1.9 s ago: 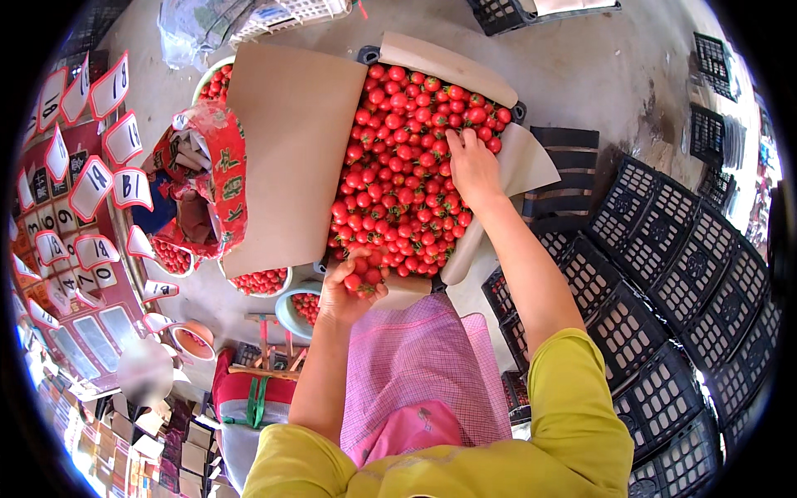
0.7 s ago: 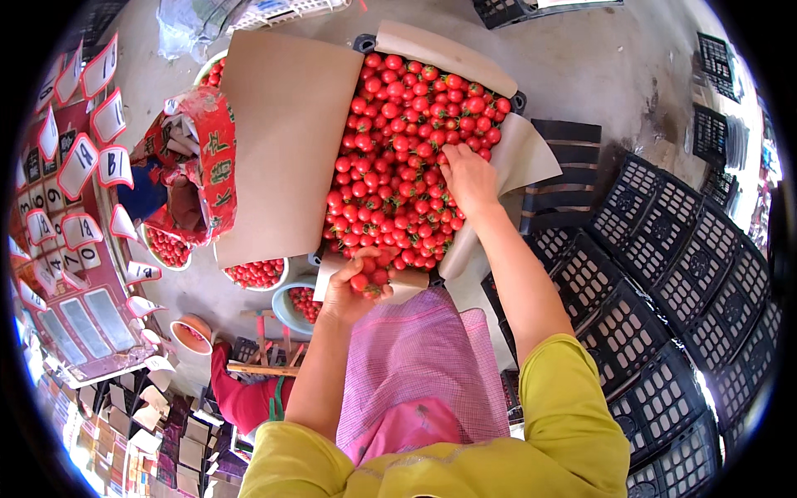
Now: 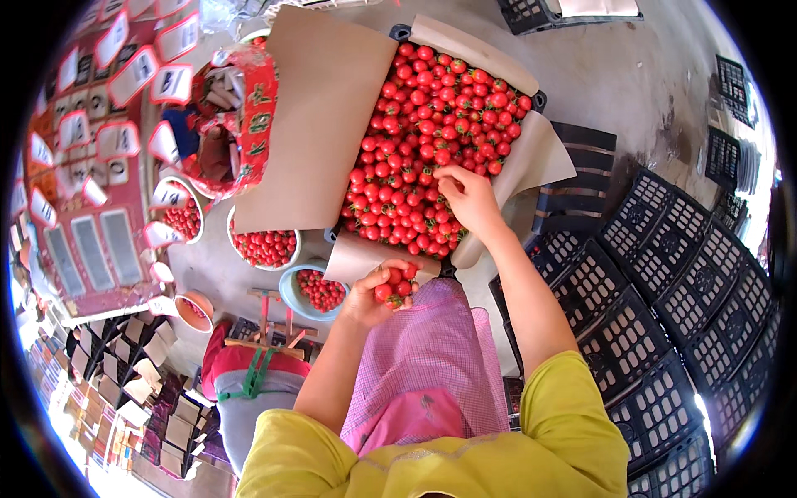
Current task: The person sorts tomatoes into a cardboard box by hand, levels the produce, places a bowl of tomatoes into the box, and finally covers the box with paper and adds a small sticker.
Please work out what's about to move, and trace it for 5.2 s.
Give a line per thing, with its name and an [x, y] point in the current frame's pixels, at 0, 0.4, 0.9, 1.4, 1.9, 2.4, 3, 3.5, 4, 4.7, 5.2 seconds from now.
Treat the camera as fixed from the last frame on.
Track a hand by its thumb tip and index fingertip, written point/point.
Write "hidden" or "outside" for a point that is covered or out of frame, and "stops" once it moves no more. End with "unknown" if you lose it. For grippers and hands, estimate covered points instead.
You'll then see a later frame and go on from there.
handful of cherry tomatoes: [396, 285] [407, 365] [381, 469] [329, 479] [272, 433] hidden hidden hidden hidden hidden hidden
light blue bowl of tomatoes: [315, 291] [315, 291] [315, 291] [315, 291] [315, 291] [315, 291] [315, 291] [319, 289] [328, 333] [429, 277] [436, 261]
left hand: [381, 274]/[401, 267] [386, 350]/[413, 339] [354, 459]/[366, 462] [320, 478]/[317, 474] [271, 441]/[272, 429] [401, 431]/[400, 422] [418, 446]/[422, 440] [347, 311]/[347, 307] [344, 361]/[341, 354] [353, 284]/[347, 266] [354, 255]/[349, 244]
right hand: [442, 183]/[438, 184] [437, 369]/[433, 372] [356, 496]/[333, 486] outside/[311, 493] [340, 481]/[328, 474] [432, 442]/[439, 426] [501, 442]/[508, 431] [451, 400]/[444, 381] [436, 393]/[434, 378] [507, 260]/[509, 254] [511, 238]/[513, 239]

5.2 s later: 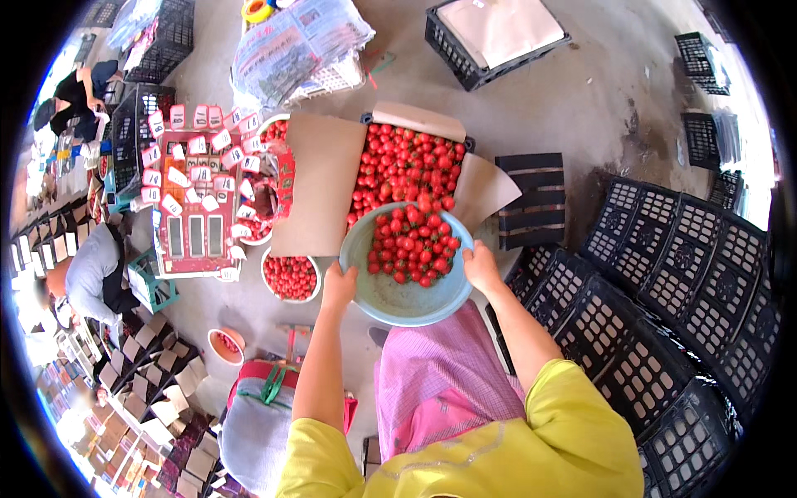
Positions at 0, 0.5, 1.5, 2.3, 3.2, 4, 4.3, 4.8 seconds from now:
light blue bowl of tomatoes: [407, 264] [409, 284] [388, 292] [396, 292] [375, 323] [375, 317] [377, 311] [306, 325]
left hand: [353, 265]/[351, 261] [365, 294]/[357, 286] [374, 339]/[375, 331] [383, 346]/[381, 334] [372, 370]/[373, 362] [378, 367]/[380, 360] [379, 360]/[383, 353] [330, 361]/[330, 352]
right hand: [466, 245]/[471, 247] [470, 264]/[475, 262] [431, 204]/[434, 191] [410, 182]/[408, 169] [393, 259]/[373, 250] [381, 253]/[375, 250] [387, 349]/[363, 337] [404, 319]/[395, 307]

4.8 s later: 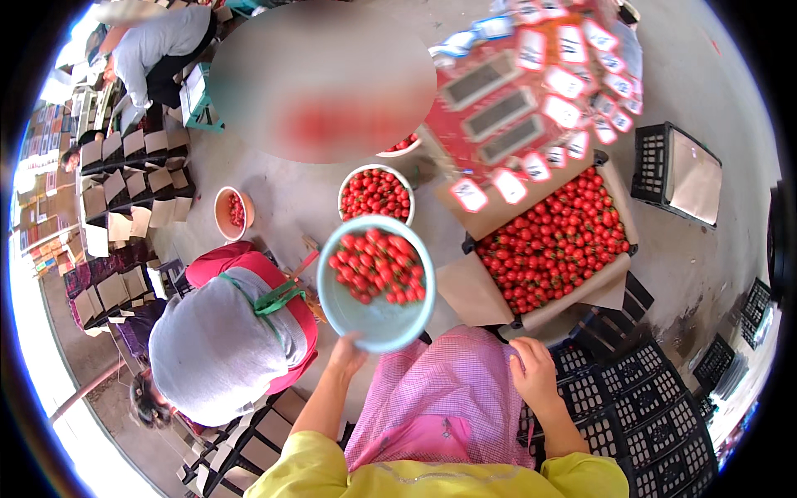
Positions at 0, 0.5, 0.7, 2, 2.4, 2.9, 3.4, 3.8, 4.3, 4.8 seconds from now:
light blue bowl of tomatoes: [376, 284] [296, 215] [305, 210] [354, 212] hidden hidden hidden hidden hidden hidden
newspaper sheet with plastic film: [582, 52] [582, 52] [582, 52] [582, 52] [582, 52] [582, 52] [581, 48] [566, 28] [576, 44] [569, 49]
brown paper liner: [620, 202] [620, 202] [620, 202] [620, 202] [631, 196] [635, 182] [640, 166] [644, 151] stops
left hand: [363, 333]/[364, 321] [306, 242]/[310, 242] [314, 239]/[321, 237] [491, 294]/[499, 274] [457, 342]/[462, 331] [482, 370]/[482, 362] [477, 362]/[478, 356] [495, 352]/[496, 345] [498, 351]/[498, 344] [505, 351]/[504, 345]
right hand: [514, 360]/[515, 345] [443, 348]/[444, 337] [442, 348]/[443, 337] [562, 285]/[579, 265] [604, 178]/[609, 186] [609, 92]/[605, 89] [619, 74]/[617, 77] [585, 47]/[582, 43] [617, 87]/[617, 87] [623, 94]/[624, 97]

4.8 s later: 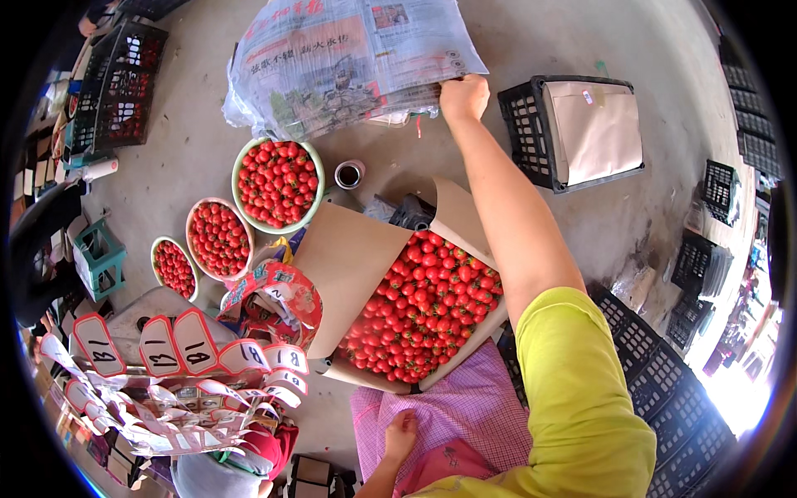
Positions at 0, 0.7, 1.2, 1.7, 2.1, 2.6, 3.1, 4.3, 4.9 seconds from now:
newspaper sheet with plastic film: [351, 60] [348, 63] [345, 64] [347, 68] [349, 68] [349, 66] [350, 61] [514, 430] [436, 303]
left hand: [413, 420]/[413, 412] [415, 417]/[416, 409] [415, 416]/[416, 409] [416, 416]/[417, 409] [417, 414]/[418, 407] [417, 412]/[419, 406] [417, 410]/[419, 404] [434, 440]/[431, 430] [362, 326]/[357, 309]
right hand: [447, 82]/[453, 82] [447, 79]/[452, 78] [444, 66]/[446, 57] [455, 82]/[453, 78] [455, 77]/[453, 72] [442, 58]/[443, 54] [472, 19]/[452, 32] [600, 456]/[595, 434] [451, 277]/[455, 248]

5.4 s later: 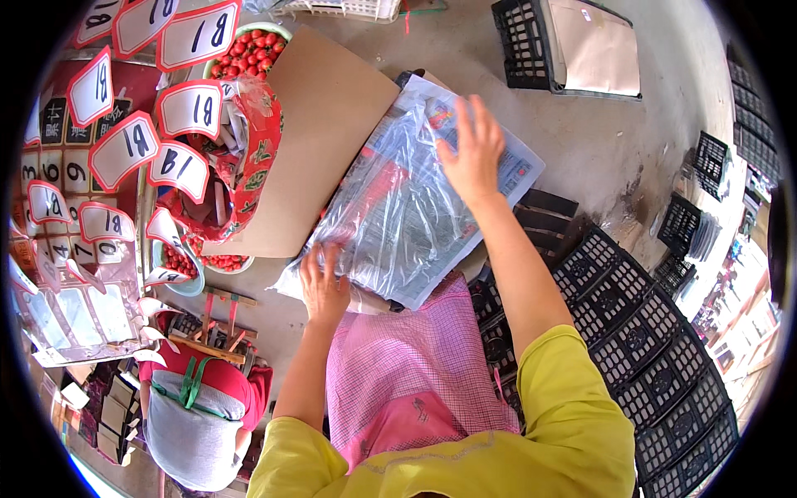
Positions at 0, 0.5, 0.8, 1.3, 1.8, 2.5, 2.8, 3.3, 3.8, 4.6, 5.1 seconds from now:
newspaper sheet with plastic film: [417, 199] [405, 208] [401, 210] [400, 212] [411, 211] [401, 207] [404, 210] hidden hidden hidden hidden
brown paper liner: [472, 112] [472, 112] [472, 112] [472, 112] [472, 112] [475, 109] [507, 112] [430, 177] [427, 174] [424, 173] [387, 152]
brown paper liner: [365, 300] [365, 300] [365, 300] [365, 300] [365, 300] [319, 298] [329, 325] [391, 265] [372, 256] [367, 256] [328, 239]
large brown paper liner: hidden hidden hidden hidden hidden hidden hidden hidden [485, 226] [499, 280] [437, 214]
left hand: [341, 277]/[330, 245] [314, 268]/[302, 263] [324, 281]/[306, 259] [354, 299]/[338, 283] [323, 274]/[319, 260] [294, 292]/[282, 275] [297, 324]/[302, 318] [360, 218]/[367, 206] [393, 250]/[397, 216] [391, 247]/[395, 214] [374, 226]/[381, 210]
right hand: [443, 145]/[462, 107] [463, 169]/[469, 166] [464, 174]/[474, 160] [490, 183]/[489, 164] [437, 176]/[441, 142] [540, 121]/[527, 121] [517, 188]/[516, 166] [463, 251]/[448, 223] [474, 228]/[469, 217] [501, 324]/[500, 310] [379, 231]/[380, 224]

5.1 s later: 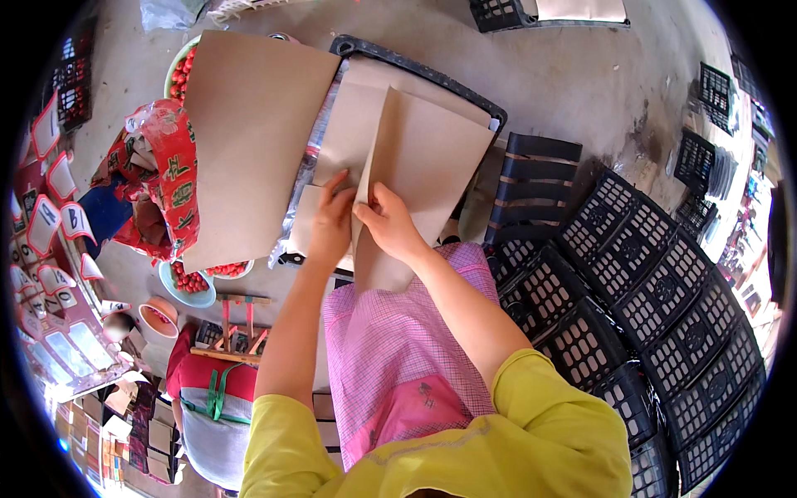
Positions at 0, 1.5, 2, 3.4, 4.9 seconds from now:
large brown paper liner: [252, 143] [252, 143] [264, 154] [366, 176] [373, 176]
large brown paper liner: [417, 181] [399, 161] [400, 159] hidden hidden
small white label sticker: hidden hidden hidden [106, 327] [143, 320]
left hand: [354, 205]/[358, 187] [317, 186]/[313, 181] [263, 295]/[255, 285] [396, 234]/[408, 203] [405, 233]/[415, 202]
right hand: [358, 209]/[359, 202] [375, 250]/[365, 218] [359, 248]/[343, 213] [457, 150]/[476, 133] [94, 410]/[85, 404]

